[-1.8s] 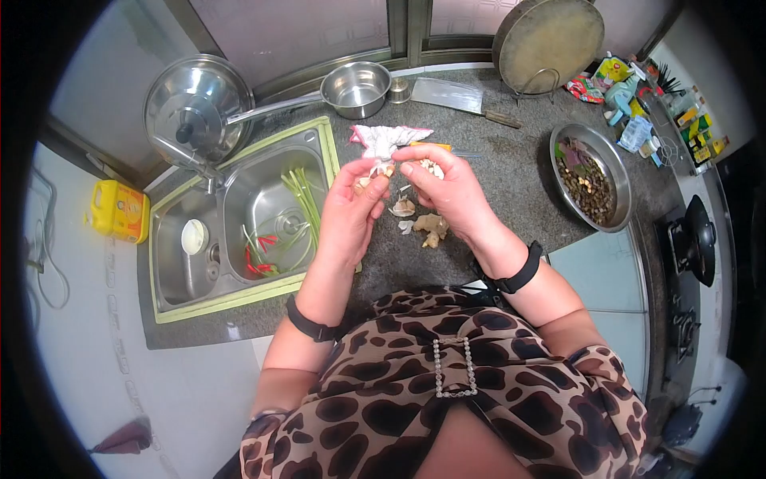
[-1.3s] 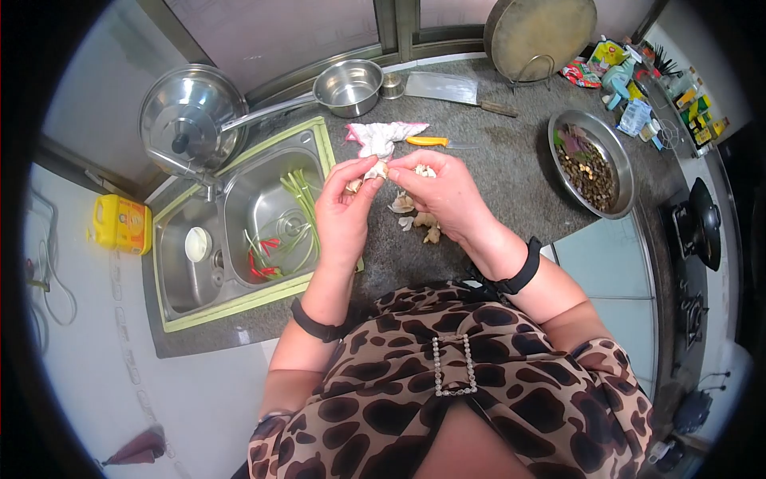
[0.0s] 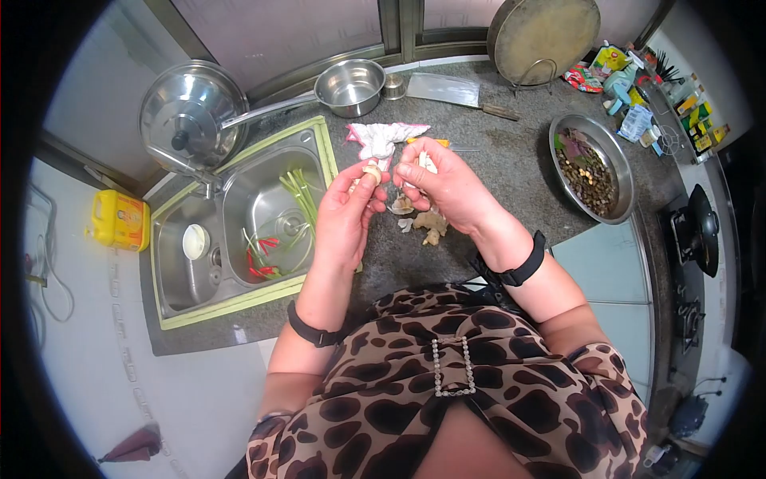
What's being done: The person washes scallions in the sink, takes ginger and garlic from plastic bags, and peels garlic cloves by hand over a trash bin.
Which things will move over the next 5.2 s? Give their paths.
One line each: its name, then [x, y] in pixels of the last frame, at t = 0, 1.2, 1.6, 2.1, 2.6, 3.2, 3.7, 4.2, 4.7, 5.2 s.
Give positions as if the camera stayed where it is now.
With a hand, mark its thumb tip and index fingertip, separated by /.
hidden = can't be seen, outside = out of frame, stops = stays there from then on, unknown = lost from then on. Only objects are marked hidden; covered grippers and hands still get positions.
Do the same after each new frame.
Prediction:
garlic clove: [372, 172] [382, 170] [376, 167] [380, 168] [385, 174] [389, 178] [390, 178] [386, 170] [388, 173] [378, 165]
garlic clove: [354, 184] [364, 183] [377, 186] [360, 185] [363, 191] [368, 192] [368, 191] [361, 183] [366, 186] [358, 179]
left hand: [367, 176]/[372, 161] [381, 177]/[382, 162] [365, 173]/[371, 155] [379, 177]/[379, 157] [387, 183]/[389, 161] [391, 187]/[393, 164] [392, 187]/[393, 167] [381, 176]/[385, 160] [391, 180]/[390, 166] [373, 172]/[375, 155]

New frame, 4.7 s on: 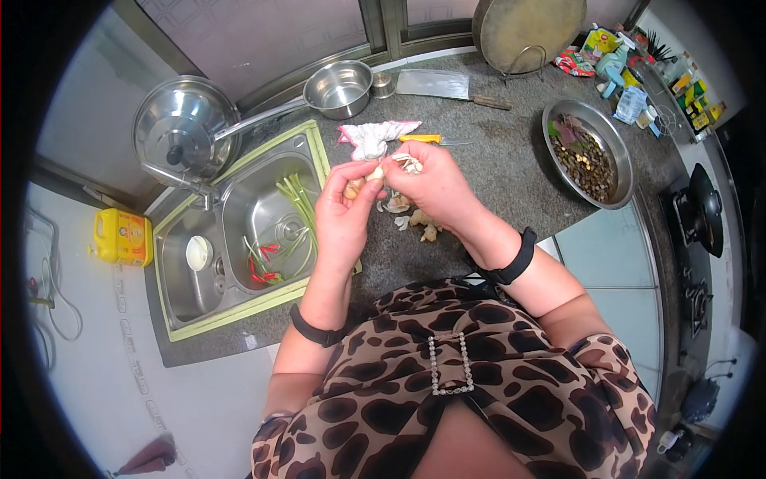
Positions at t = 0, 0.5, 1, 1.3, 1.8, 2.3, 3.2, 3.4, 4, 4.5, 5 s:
garlic clove: [376, 174] [365, 166] [372, 168] [375, 170] [364, 170] [369, 176] [390, 217] stops
garlic clove: [353, 188] [345, 182] [350, 186] [354, 188] [362, 189] [369, 195] [364, 204] [362, 193] [364, 178] [382, 172] [416, 174]
garlic clove: hidden hidden hidden hidden hidden hidden [360, 210] [360, 202] [366, 188] [384, 187] [403, 187]
bunch of papery garlic skins: [409, 163] [408, 159] [408, 164] [409, 162] [408, 164] [422, 147] [434, 180] [424, 173] [418, 174] [413, 175] [450, 178]
left hand: [378, 181]/[375, 166] [358, 174]/[361, 156] [372, 177]/[366, 164] [375, 178]/[369, 164] [343, 168]/[360, 156] [358, 180]/[370, 163] [357, 195]/[367, 184] [356, 191]/[365, 173] [356, 183]/[359, 164] [369, 178]/[369, 166] [381, 167]/[395, 160]
right hand: [386, 169]/[386, 172] [385, 162]/[384, 165] [382, 170]/[382, 171] [384, 171]/[388, 170] [384, 171]/[388, 172] [405, 150]/[402, 148] [421, 149]/[428, 169] [412, 146]/[413, 162] [393, 165]/[393, 181] [385, 181]/[392, 172] [429, 181]/[433, 171]

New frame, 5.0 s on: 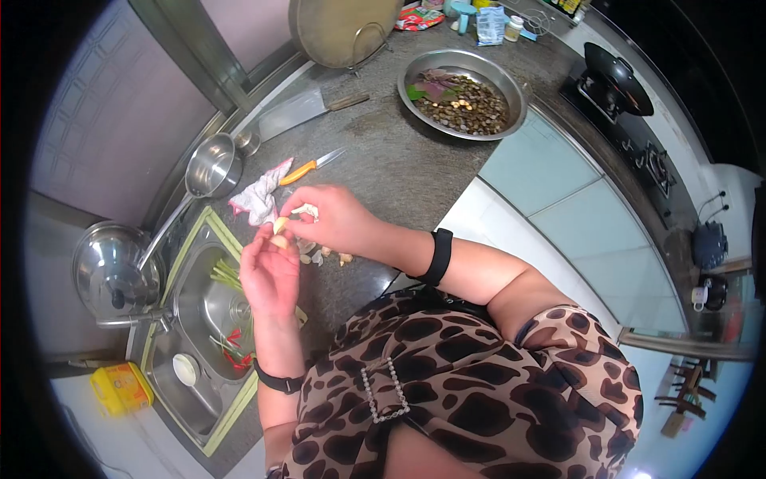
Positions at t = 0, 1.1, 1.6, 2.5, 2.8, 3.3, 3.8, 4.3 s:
garlic clove: [280, 225] [311, 219] [291, 232] [259, 230] [265, 230] [272, 234] [268, 227] [251, 230]
garlic clove: [279, 241] [293, 241] [277, 254] hidden hidden [258, 257] [257, 252] [264, 252]
bunch of papery garlic skins: [306, 212] [348, 206] [319, 214] [294, 226] [288, 210] [295, 218] [294, 212] [295, 191]
left hand: [251, 235]/[260, 221] [313, 231]/[305, 210] [294, 240]/[285, 223] [251, 238]/[251, 221] [261, 238]/[259, 226] [276, 240]/[268, 231] [265, 234]/[262, 223] [247, 241]/[242, 220]
right hand: [289, 227]/[290, 215] [324, 217]/[321, 218] [301, 227]/[301, 225] [270, 207]/[277, 216] [268, 223]/[262, 219] [279, 227]/[285, 222] [273, 220]/[284, 213] [282, 195]/[278, 200]

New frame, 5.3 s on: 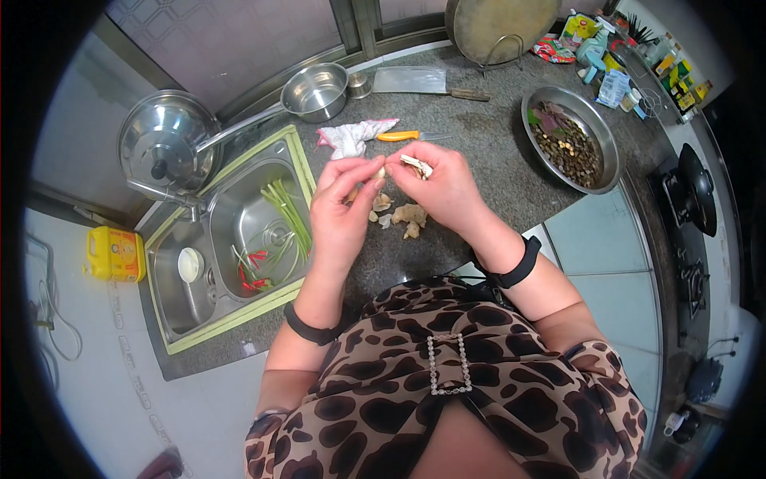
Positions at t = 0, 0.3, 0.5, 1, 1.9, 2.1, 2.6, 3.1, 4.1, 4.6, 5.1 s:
garlic clove: [381, 172] [382, 172] [378, 164] [378, 165] [383, 172] [385, 173] [386, 171] [368, 162] hidden hidden hidden
garlic clove: [353, 194] [357, 190] [356, 188] [353, 182] [356, 188] [357, 188] [360, 188] [366, 187] [355, 174] [351, 168] [366, 170]
bunch of papery garlic skins: [416, 166] [418, 164] [422, 159] [421, 158] [420, 164] [419, 165] [421, 161] [425, 150] [435, 194] [411, 169] [419, 174]
left hand: [380, 183]/[379, 161] [385, 183]/[383, 161] [377, 175]/[377, 155] [369, 173]/[373, 153] [383, 180]/[383, 165] [383, 180]/[382, 167] [383, 179]/[382, 161] [355, 169]/[359, 151] [350, 200]/[350, 184] [351, 174]/[349, 150] [369, 182]/[356, 153]
right hand: [393, 169]/[394, 164] [393, 164]/[401, 164] [397, 163]/[399, 162] [394, 161]/[390, 157] [393, 164]/[397, 174] [394, 169]/[396, 174] [396, 164]/[398, 168] [404, 145]/[401, 150] [409, 148]/[402, 163] [381, 173]/[377, 166] [388, 175]/[383, 171]

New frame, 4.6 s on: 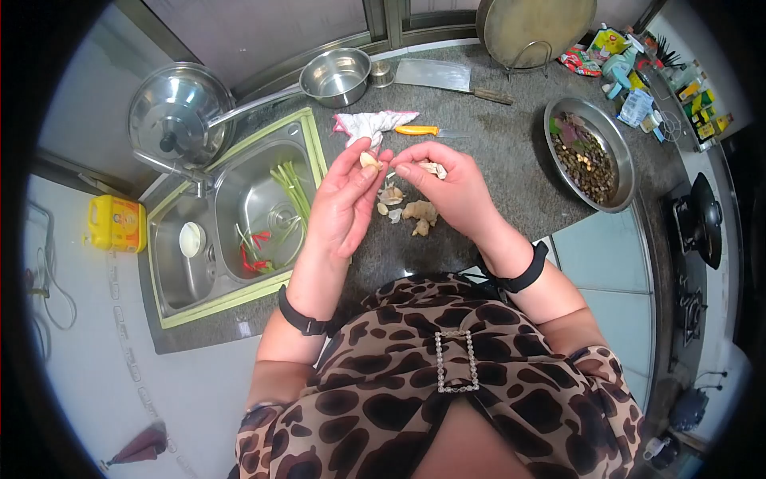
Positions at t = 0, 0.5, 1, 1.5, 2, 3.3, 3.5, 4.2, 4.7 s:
garlic clove: [369, 160] [385, 165] [395, 171] [398, 171] [385, 161] [390, 159] [389, 158] [397, 164] [401, 167]
bunch of papery garlic skins: [432, 169] [441, 175] [441, 176] [440, 170] [453, 159] [452, 154] [444, 154] [436, 164] [436, 170]
left hand: [369, 167]/[369, 142] [388, 178]/[376, 146] [394, 183]/[391, 153] [401, 179]/[401, 150] [372, 161]/[382, 143] [376, 164]/[374, 150] [375, 162]/[375, 145] [399, 177]/[388, 154] [400, 180]/[393, 160]
right hand: [401, 170]/[397, 162] [409, 173]/[404, 168] [410, 179]/[413, 181] [412, 171]/[416, 172] [419, 159]/[415, 157] [428, 150]/[427, 147] [425, 157]/[422, 151] [410, 160]/[414, 154] [412, 168]/[419, 161]

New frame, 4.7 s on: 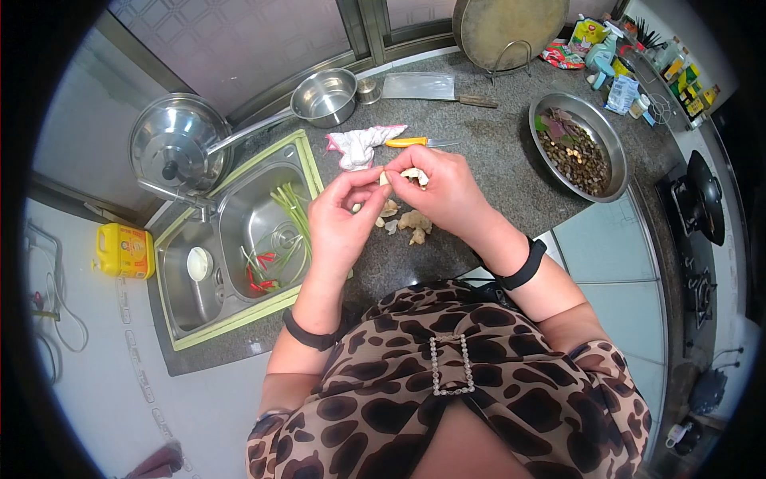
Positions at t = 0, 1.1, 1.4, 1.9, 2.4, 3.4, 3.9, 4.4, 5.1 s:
partial garlic bulb: [389, 208] [389, 208] [389, 208] [389, 208] [386, 205] [368, 175] [387, 187] [380, 201] [377, 197]
bunch of papery garlic skins: [415, 177] [425, 166] [424, 168] [432, 160] [427, 180] [413, 175] [419, 183] [416, 193] [413, 191]
left hand: [385, 191]/[376, 172] [361, 179]/[359, 162] [357, 178]/[359, 155] [365, 184]/[367, 171] [376, 207]/[377, 198] [385, 193]/[351, 157] [372, 175]/[377, 164] [385, 198]/[382, 195] [388, 205]/[383, 192]
right hand: [393, 178]/[399, 171] [397, 164]/[407, 160] [399, 164]/[406, 158] [422, 145]/[415, 145] [417, 163]/[417, 165] [383, 181]/[383, 180] [386, 193]/[401, 176] [390, 204]/[402, 195] [392, 198]/[404, 194]

